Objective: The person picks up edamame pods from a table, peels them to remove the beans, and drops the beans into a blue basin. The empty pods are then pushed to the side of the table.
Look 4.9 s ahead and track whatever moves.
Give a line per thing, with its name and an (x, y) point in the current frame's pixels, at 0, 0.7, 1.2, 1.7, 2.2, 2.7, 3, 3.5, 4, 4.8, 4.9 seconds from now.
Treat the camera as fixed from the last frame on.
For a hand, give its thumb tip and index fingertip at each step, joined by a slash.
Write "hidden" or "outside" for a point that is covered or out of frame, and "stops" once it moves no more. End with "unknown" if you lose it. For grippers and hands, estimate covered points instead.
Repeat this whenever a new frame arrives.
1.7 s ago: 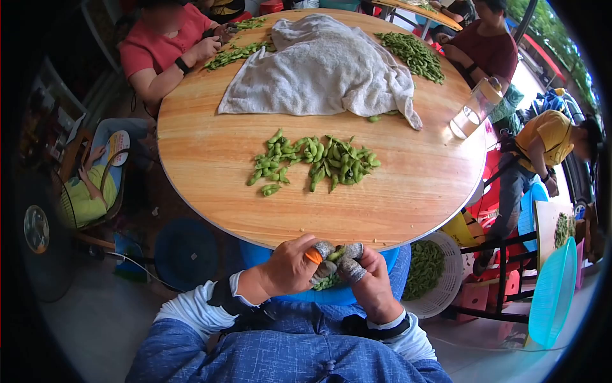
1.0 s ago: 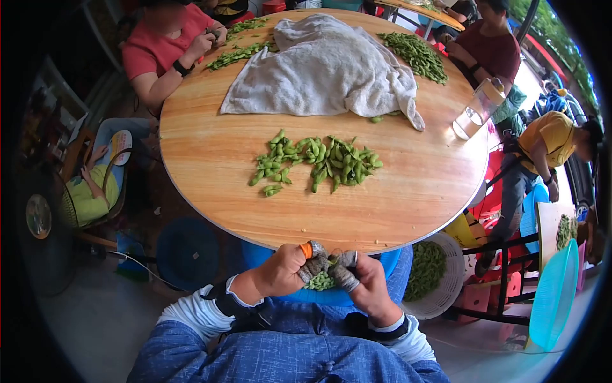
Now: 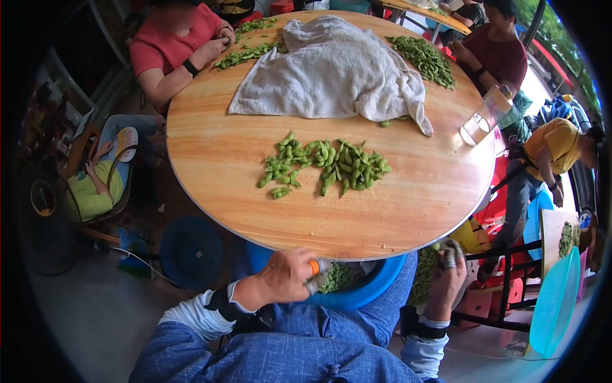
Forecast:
green edamame pod: (326, 184) (331, 203) (349, 250) (349, 254) (342, 256) (343, 253) (342, 257) (332, 260) (337, 259) (340, 262) (335, 267)
left hand: (320, 277)/(324, 267) (321, 205)/(320, 202) (342, 250)/(342, 253) (342, 258)/(336, 261) (336, 263)/(334, 254) (332, 252)/(339, 258) (337, 252)/(340, 260) (332, 266)/(337, 263) (331, 267)/(338, 261) (329, 264)/(334, 262) (327, 268)/(332, 266)
right hand: (451, 250)/(451, 241) (376, 258)/(372, 245) (359, 251)/(348, 242) (361, 258)/(350, 254) (356, 259)/(350, 249) (350, 263)/(344, 251) (352, 262)/(345, 253) (345, 275)/(345, 263) (348, 270)/(344, 261) (349, 274)/(346, 266) (344, 283)/(343, 271)

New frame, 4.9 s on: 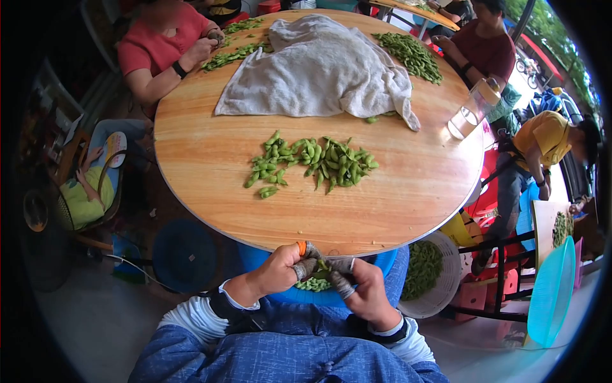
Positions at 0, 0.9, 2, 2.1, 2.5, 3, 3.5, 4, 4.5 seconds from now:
green edamame pod: (324, 264) (448, 210) hidden hidden hidden hidden hidden hidden hidden
green edamame pod: (269, 193) hidden (267, 196) (268, 198) (270, 194) (321, 244) (323, 249) (326, 245) (329, 248)
short green edamame pod: (262, 191) hidden (270, 203) stops
left hand: (317, 266)/(322, 264) (311, 296)/(326, 290) (267, 202)/(266, 191) (266, 203)/(267, 193) (269, 199)/(269, 196) (310, 245)/(312, 245) (314, 253)/(315, 251) (322, 260)/(320, 245) (320, 259)/(325, 248)
right hand: (334, 280)/(332, 268) (416, 233)/(418, 219) (342, 251)/(340, 240) (340, 255)/(338, 242) (331, 259)/(328, 246) (331, 259)/(320, 251) (330, 262)/(323, 256) (330, 257)/(326, 249) (333, 262)/(329, 253)

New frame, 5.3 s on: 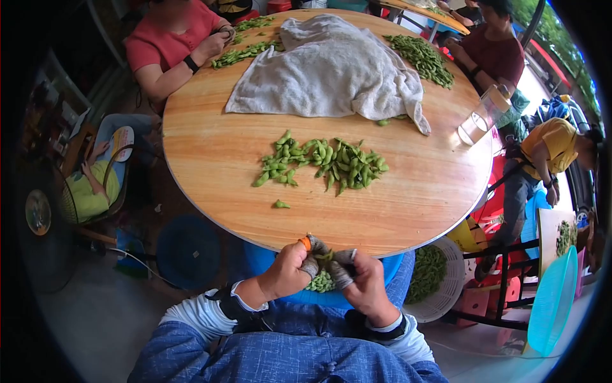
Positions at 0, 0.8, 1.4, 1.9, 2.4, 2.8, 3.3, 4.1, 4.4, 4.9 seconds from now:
green edamame pod: (325, 257) (428, 200) stops
short green edamame pod: (282, 204) (314, 234) (332, 253) (334, 256) (338, 250) (341, 251) (342, 252) (335, 256) (334, 255) (328, 252)
left hand: (318, 263)/(326, 251) (307, 233)/(306, 239) (324, 258)/(323, 259) (326, 261)/(325, 264) (336, 261)/(330, 260) (325, 270)/(336, 257) (326, 270)/(337, 252) (328, 271)/(328, 266) (327, 262)/(324, 254) (325, 267)/(331, 246)
right hand: (336, 267)/(334, 260) (337, 259)/(333, 245) (338, 264)/(333, 259) (339, 268)/(337, 261) (342, 263)/(337, 253) (346, 265)/(340, 253) (347, 264)/(342, 254) (341, 268)/(334, 258) (344, 262)/(338, 254) (334, 262)/(332, 255)

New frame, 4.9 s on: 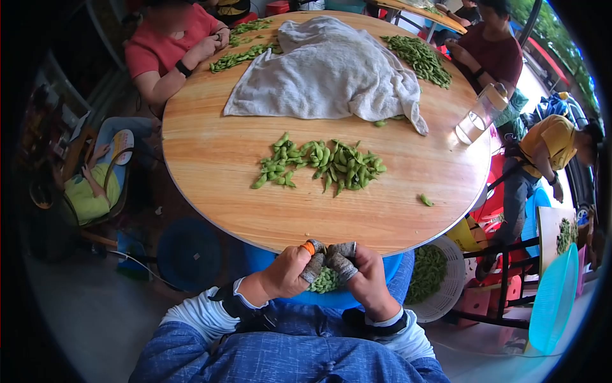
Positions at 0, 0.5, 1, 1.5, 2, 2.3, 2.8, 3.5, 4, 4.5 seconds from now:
short green edamame pod: (325, 252) (323, 254) (324, 255) (325, 256) (376, 230) (400, 216) (411, 216) stops
green edamame pod: hidden hidden hidden hidden hidden hidden (284, 181) (328, 237) (330, 244) (329, 244)
left hand: (323, 267)/(328, 246) (324, 270)/(328, 259) (317, 256)/(322, 260) (325, 265)/(331, 260) (324, 273)/(334, 261) (311, 256)/(318, 237) (284, 191)/(280, 190) (324, 244)/(321, 249) (325, 256)/(325, 256) (323, 262)/(325, 257)
right hand: (332, 262)/(329, 255) (332, 263)/(328, 257) (329, 264)/(327, 257) (336, 259)/(331, 254) (336, 268)/(334, 259) (422, 227)/(427, 214) (362, 248)/(361, 237) (339, 251)/(331, 245) (340, 256)/(333, 255) (333, 255)/(329, 249)

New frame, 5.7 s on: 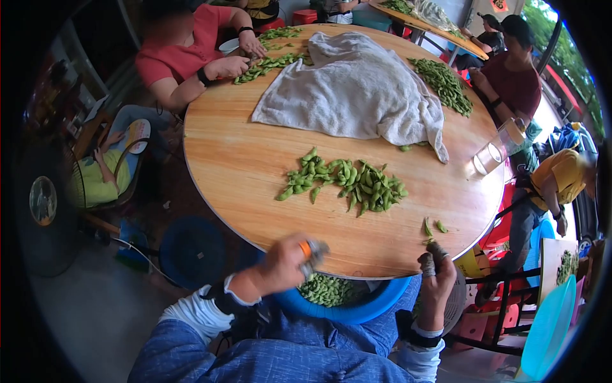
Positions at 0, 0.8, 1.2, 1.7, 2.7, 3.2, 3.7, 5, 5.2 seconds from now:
plump green edamame pod: (285, 193) (351, 266) (356, 268) (359, 270) (359, 270) (350, 280) (414, 255) (424, 238) (424, 238)
long green edamame pod: hidden (342, 250) (348, 246) (348, 246) (348, 246) (348, 246) (348, 246) (365, 274) (365, 276)
left hand: (321, 259)/(323, 248) (342, 266)/(342, 266) (345, 268)/(346, 263) (345, 273)/(343, 261) (340, 282)/(351, 269) (342, 284)/(346, 278) (342, 276)/(341, 265) (350, 285)/(354, 272) (342, 285)/(351, 274)
right hand: (425, 256)/(431, 246) (355, 276)/(348, 268) (360, 278)/(352, 270) (362, 282)/(354, 273) (359, 279)/(354, 271) (350, 294)/(352, 284) (421, 266)/(425, 255) (379, 283)/(370, 276) (378, 284)/(369, 281)

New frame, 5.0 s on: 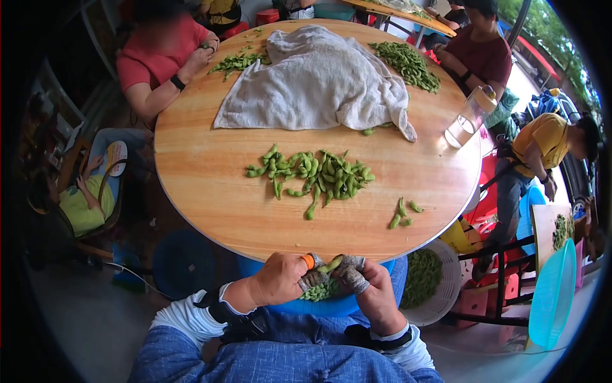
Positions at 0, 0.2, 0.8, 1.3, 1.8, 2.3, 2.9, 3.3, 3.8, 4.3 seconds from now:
left hand: (319, 277)/(322, 263) (311, 277)/(319, 265) (317, 275)/(321, 279) (323, 281)/(320, 276) (318, 277)/(320, 268) (315, 264)/(324, 257) (324, 276)/(326, 272) (319, 272)/(318, 278) (322, 274)/(323, 265) (321, 277)/(324, 267)
right hand: (346, 271)/(337, 265) (346, 273)/(337, 271) (344, 273)/(335, 263) (340, 277)/(331, 265) (328, 279)/(322, 268) (330, 272)/(331, 262) (344, 270)/(332, 261) (338, 272)/(331, 261) (338, 265)/(332, 257) (335, 275)/(329, 261)

